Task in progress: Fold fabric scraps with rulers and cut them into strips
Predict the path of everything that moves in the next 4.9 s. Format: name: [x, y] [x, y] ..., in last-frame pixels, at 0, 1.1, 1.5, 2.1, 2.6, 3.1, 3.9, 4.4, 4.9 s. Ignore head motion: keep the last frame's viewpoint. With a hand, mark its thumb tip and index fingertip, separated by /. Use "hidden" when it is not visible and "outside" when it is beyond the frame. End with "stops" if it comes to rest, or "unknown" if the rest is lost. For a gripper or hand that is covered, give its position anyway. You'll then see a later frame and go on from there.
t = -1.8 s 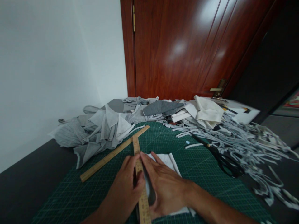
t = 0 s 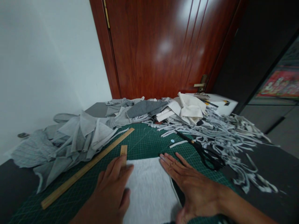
wooden ruler: [123, 161] [126, 180] stops
wooden ruler: [91, 164] [118, 167] [132, 169] [163, 178] [164, 175] [171, 174] [175, 173] [178, 174] [178, 172]
right hand: outside/[161, 162] outside/[164, 154] outside/[165, 152] outside/[162, 159] outside/[157, 163] [179, 223]/[163, 162] outside/[165, 156] outside/[167, 157] outside/[168, 155]

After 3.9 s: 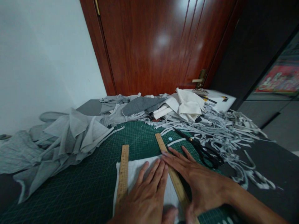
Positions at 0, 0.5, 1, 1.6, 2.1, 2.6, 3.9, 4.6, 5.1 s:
left hand: [166, 213]/[170, 172] [170, 215]/[176, 184] [165, 214]/[174, 183] [164, 211]/[173, 175] [164, 212]/[172, 177] [165, 211]/[172, 179] [175, 144]/[176, 140] [172, 143]/[172, 138] [172, 142]/[172, 137]
right hand: outside/[163, 156] outside/[164, 157] outside/[166, 155] outside/[164, 156] outside/[164, 155] outside/[164, 155] outside/[166, 150] stops

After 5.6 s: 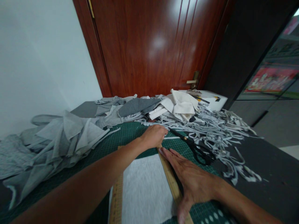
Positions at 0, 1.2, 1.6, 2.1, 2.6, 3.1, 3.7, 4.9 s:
light blue tailor's chalk: hidden hidden hidden hidden [162, 159] [164, 168] [159, 153] hidden
left hand: [167, 138]/[166, 136] [160, 150]/[156, 155] [160, 151]/[156, 156] [165, 159]/[159, 163] [162, 154]/[159, 164] [166, 164]/[165, 171] [159, 148]/[158, 156] [170, 175]/[168, 179]

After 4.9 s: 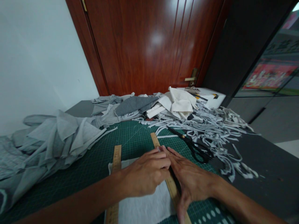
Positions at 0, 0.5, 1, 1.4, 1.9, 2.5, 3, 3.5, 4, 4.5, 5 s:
wooden ruler: [116, 166] [116, 166] [116, 166] [116, 166] [116, 166] [116, 166] [116, 166] [116, 166] [116, 166] [116, 166] [93, 208]
wooden ruler: [170, 178] [171, 177] [167, 171] [166, 172] [168, 176] [169, 178] [167, 179] [166, 179] [166, 178] [162, 180] [159, 179]
light blue tailor's chalk: hidden hidden hidden hidden hidden hidden [143, 188] [147, 205] [148, 207] [93, 180] [89, 184]
left hand: [168, 175]/[166, 178] [173, 190]/[168, 192] [183, 212]/[176, 213] [189, 217]/[179, 218] [186, 217]/[179, 222] [176, 221]/outside [141, 184]/[141, 191] [144, 198]/[147, 206] [145, 205]/[146, 216] [91, 181]/[98, 174] outside/[115, 218]
right hand: outside/[159, 148] outside/[159, 148] outside/[160, 147] [180, 223]/[160, 148] [177, 219]/[162, 148] outside/[162, 147] outside/[160, 149] outside/[160, 150] outside/[160, 149] outside/[160, 152] [175, 222]/[159, 153]

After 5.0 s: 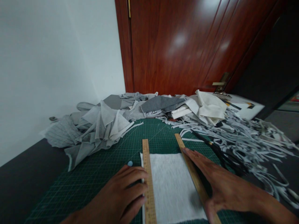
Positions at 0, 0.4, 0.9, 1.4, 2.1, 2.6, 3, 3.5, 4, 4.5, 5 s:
wooden ruler: [148, 180] [145, 181] [141, 182] [141, 183] [140, 184] [140, 185] [132, 185] [132, 186] [131, 185] [141, 186] [139, 187]
left hand: [141, 198]/[153, 196] [146, 222]/[154, 181] [140, 221]/[150, 182] outside/[150, 186] outside/[148, 190] outside/[150, 189] outside/[144, 188] outside/[139, 198] [130, 204]/[136, 188] [137, 207]/[143, 197] [138, 207]/[146, 196]
right hand: [204, 220]/[186, 152] [204, 223]/[185, 151] [203, 221]/[185, 151] [202, 220]/[184, 152] [200, 218]/[183, 155] [156, 196]/[152, 166] outside/[139, 178] outside/[136, 170] outside/[138, 165] outside/[138, 163] outside/[143, 157]

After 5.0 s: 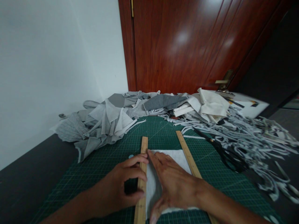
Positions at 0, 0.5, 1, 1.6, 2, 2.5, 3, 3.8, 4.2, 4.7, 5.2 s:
wooden ruler: [142, 179] [136, 178] [135, 179] [145, 181] [145, 183] [141, 183] [141, 183] [149, 180] [147, 181] [146, 182] [143, 184]
left hand: [142, 195]/[148, 185] [136, 178]/[138, 181] [135, 175]/[139, 178] [143, 181]/[148, 187] [145, 184]/[151, 190] [141, 183]/[146, 193] [141, 187]/[147, 192] [148, 188]/[155, 181] [146, 191]/[153, 183] [145, 199]/[155, 184] [138, 200]/[151, 190]
right hand: outside/[146, 152] outside/[147, 171] [149, 195]/[142, 176] [145, 204]/[142, 160] [150, 213]/[144, 155] [151, 205]/[145, 158] [147, 207]/[145, 163] [146, 206]/[142, 162] [157, 213]/[144, 156] [158, 217]/[145, 155] [152, 213]/[146, 157]

